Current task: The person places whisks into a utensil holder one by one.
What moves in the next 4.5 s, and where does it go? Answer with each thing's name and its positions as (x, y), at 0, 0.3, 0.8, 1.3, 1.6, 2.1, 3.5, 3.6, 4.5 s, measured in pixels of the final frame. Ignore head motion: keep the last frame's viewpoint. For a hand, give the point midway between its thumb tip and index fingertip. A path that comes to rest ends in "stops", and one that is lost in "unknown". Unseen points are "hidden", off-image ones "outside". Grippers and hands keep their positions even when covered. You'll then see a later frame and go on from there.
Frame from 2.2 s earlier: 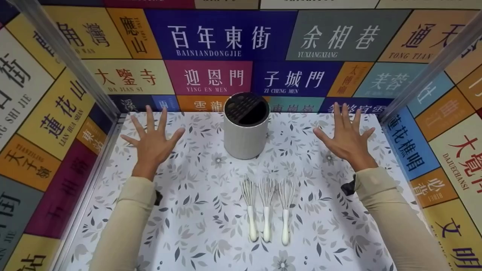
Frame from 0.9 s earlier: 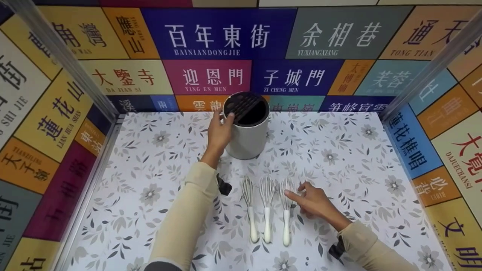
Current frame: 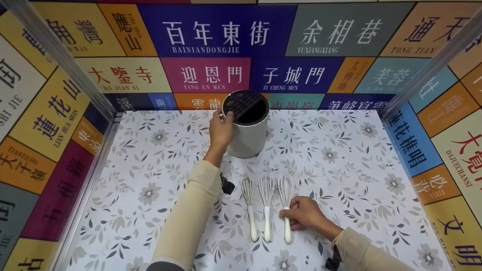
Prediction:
white-handled wire whisk: (287, 209) (286, 203) (290, 181) (298, 143) (294, 118) (285, 86) (264, 97) (263, 97) (260, 102)
right hand: (289, 208) (289, 202) (292, 180) (299, 144) (295, 119) (284, 89) (270, 87) (271, 84) (267, 85)

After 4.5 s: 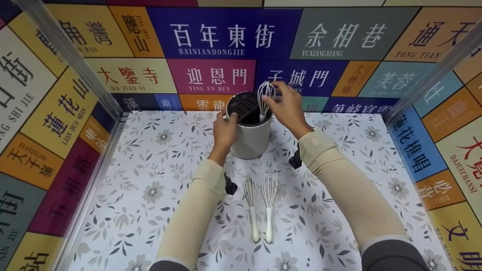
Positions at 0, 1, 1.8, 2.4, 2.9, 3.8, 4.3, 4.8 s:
white-handled wire whisk: (269, 208) (269, 208) (269, 208) (269, 208) (271, 198) (273, 145) (271, 118) (274, 94)
right hand: (271, 87) (288, 100) (277, 184) (274, 204) (275, 196) (276, 144) (273, 116) (274, 95)

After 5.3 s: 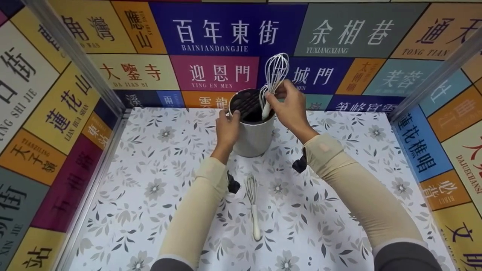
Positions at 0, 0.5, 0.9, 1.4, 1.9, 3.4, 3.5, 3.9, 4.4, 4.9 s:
white-handled wire whisk: (272, 90) (271, 96) (272, 96) (270, 99) stops
right hand: (274, 89) (276, 93) (280, 82) (277, 91) (273, 96) (283, 112) (281, 122) (266, 167) (260, 193) (260, 202)

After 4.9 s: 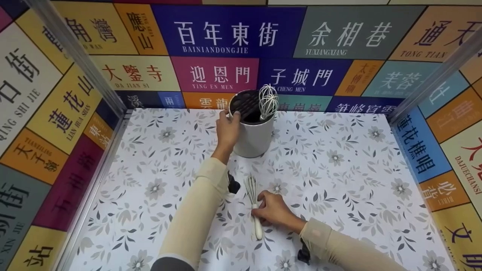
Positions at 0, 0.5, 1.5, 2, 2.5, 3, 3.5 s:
white-handled wire whisk: (255, 205) (257, 196) (268, 115) (264, 93) (260, 99) (252, 111) (250, 113)
right hand: (259, 202) (262, 192) (272, 114) (275, 82) (267, 82) (258, 94) (262, 97)

